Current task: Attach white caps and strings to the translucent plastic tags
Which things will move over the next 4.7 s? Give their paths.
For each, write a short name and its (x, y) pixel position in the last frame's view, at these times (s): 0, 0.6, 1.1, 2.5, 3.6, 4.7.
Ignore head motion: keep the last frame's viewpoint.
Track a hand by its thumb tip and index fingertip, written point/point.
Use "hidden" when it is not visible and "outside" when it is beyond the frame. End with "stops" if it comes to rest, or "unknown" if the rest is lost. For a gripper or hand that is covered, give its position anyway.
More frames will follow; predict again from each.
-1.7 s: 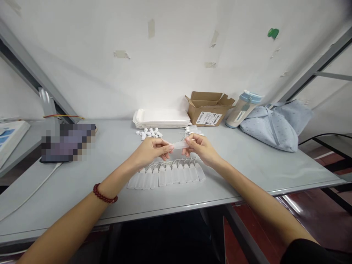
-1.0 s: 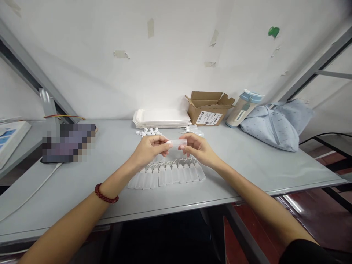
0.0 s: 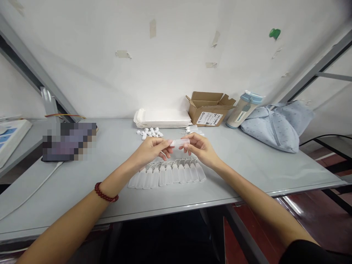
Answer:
small translucent plastic bottle: (180, 144) (180, 145) (181, 144) (179, 145) (183, 139) (193, 131)
left hand: (174, 140)/(173, 151) (175, 148)/(176, 149) (176, 143)/(173, 154) (176, 145)/(169, 155) (168, 145)/(168, 146) (143, 139)/(149, 139)
right hand: (184, 145)/(182, 141) (183, 144)/(182, 145) (184, 144)/(182, 141) (182, 146)/(181, 145) (187, 139)/(186, 139) (197, 132)/(195, 128)

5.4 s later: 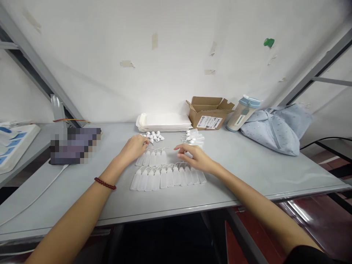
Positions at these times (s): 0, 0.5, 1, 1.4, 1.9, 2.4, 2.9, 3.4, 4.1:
small translucent plastic bottle: (164, 158) (164, 157) (166, 156) (167, 157) (175, 152) (177, 147) (173, 151) (173, 150) (176, 149)
small white cap: hidden hidden hidden (151, 139) (156, 140) (166, 145) (168, 143) (169, 144) (169, 146)
left hand: (145, 144)/(148, 147) (145, 144)/(149, 147) (144, 143)/(148, 145) (147, 142)/(150, 143) (158, 141)/(156, 142) (167, 143)/(163, 141) (171, 143)/(166, 139) (172, 146)/(169, 140) (170, 148)/(168, 140)
right hand: (179, 154)/(175, 150) (171, 166)/(163, 160) (172, 162)/(165, 160) (172, 161)/(166, 160) (175, 156)/(170, 158) (177, 154)/(173, 153) (176, 160)/(172, 161) (179, 159)/(174, 162) (181, 151)/(179, 153)

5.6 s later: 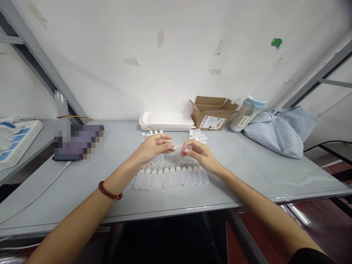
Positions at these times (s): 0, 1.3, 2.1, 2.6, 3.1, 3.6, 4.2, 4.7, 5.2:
small translucent plastic bottle: (179, 149) (183, 149) (185, 148) (185, 148) (184, 148) (184, 149) (184, 147) (185, 152) (199, 131)
small white cap: (173, 147) (176, 147) (178, 147) (177, 147) (177, 147) (177, 148) (177, 147) (179, 153) (193, 130)
left hand: (177, 144)/(174, 141) (180, 149)/(179, 150) (181, 147)/(177, 154) (180, 150)/(178, 155) (180, 145)/(177, 156) (180, 147)/(177, 156) (179, 149)/(178, 152) (183, 151)/(177, 160) (146, 139)/(146, 139)
right hand: (186, 150)/(185, 152) (187, 150)/(185, 152) (187, 148)/(180, 148) (188, 146)/(183, 152) (187, 146)/(182, 149) (187, 151)/(181, 146) (186, 148)/(180, 151) (189, 148)/(183, 150) (203, 128)/(199, 130)

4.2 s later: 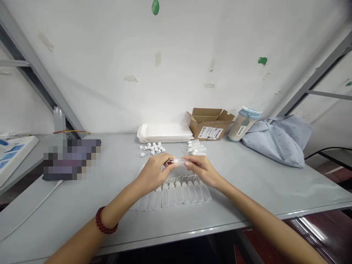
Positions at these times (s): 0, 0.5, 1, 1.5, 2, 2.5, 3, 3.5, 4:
small translucent plastic bottle: (182, 161) (184, 167) (197, 143) (195, 143) hidden hidden hidden hidden hidden
small translucent plastic bottle: hidden hidden (159, 172) (159, 172) (159, 172) (159, 172) (166, 172) (173, 164) (173, 158)
small white cap: (175, 161) (177, 168) (191, 142) (190, 143) hidden hidden hidden hidden hidden
small white cap: hidden hidden hidden hidden hidden (145, 148) (147, 142) (157, 148) (159, 153)
left hand: (177, 164)/(176, 166) (181, 166)/(175, 176) (143, 154)/(143, 152) (146, 157)/(147, 156) (142, 157)/(145, 157) (142, 149)/(146, 148) (150, 146)/(150, 137) (158, 151)/(162, 145) (160, 151)/(163, 150)
right hand: (184, 162)/(179, 165) (188, 163)/(181, 165) (201, 140)/(197, 142) (201, 139)/(197, 139) (195, 146)/(189, 146) (173, 165)/(165, 169) (169, 169)/(161, 174) (173, 164)/(169, 164) (175, 162)/(170, 159)

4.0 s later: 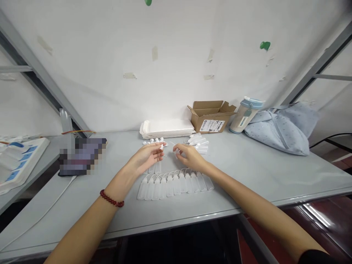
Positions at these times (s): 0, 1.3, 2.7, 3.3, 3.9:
small white cap: (162, 147) (168, 148) stops
left hand: (163, 145)/(166, 144) (169, 149)/(168, 146) (173, 149)/(175, 152) (174, 149)/(173, 153) (173, 145)/(171, 158)
right hand: (178, 155)/(173, 153) (175, 151)/(175, 151) (176, 148)/(176, 150) stops

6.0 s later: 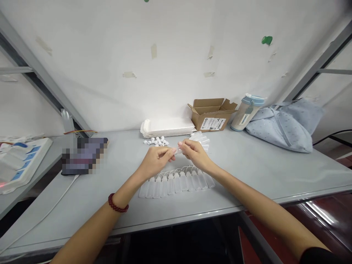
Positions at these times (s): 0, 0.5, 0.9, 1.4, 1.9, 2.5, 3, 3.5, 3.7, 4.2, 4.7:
small translucent plastic bottle: (180, 150) (177, 150) (182, 153) (177, 150) (180, 152) (190, 133) (196, 134) (195, 134) stops
small white cap: (174, 151) (171, 149) (177, 153) (172, 150) (175, 152) (184, 132) hidden hidden hidden hidden hidden
left hand: (177, 150)/(174, 162) (174, 145)/(172, 160) (180, 151)/(176, 164) (173, 145)/(172, 158) (175, 150)/(172, 161) (146, 140)/(147, 140) (145, 144)/(148, 141) (143, 146)/(147, 142) stops
right hand: (179, 142)/(185, 153) (176, 153)/(175, 150) (181, 144)/(180, 152) (175, 148)/(177, 154) (177, 145)/(182, 156) (191, 132)/(189, 135) (198, 131)/(193, 127) (197, 133)/(192, 129) (196, 134)/(193, 128) (168, 189)/(158, 171) (167, 188)/(159, 172)

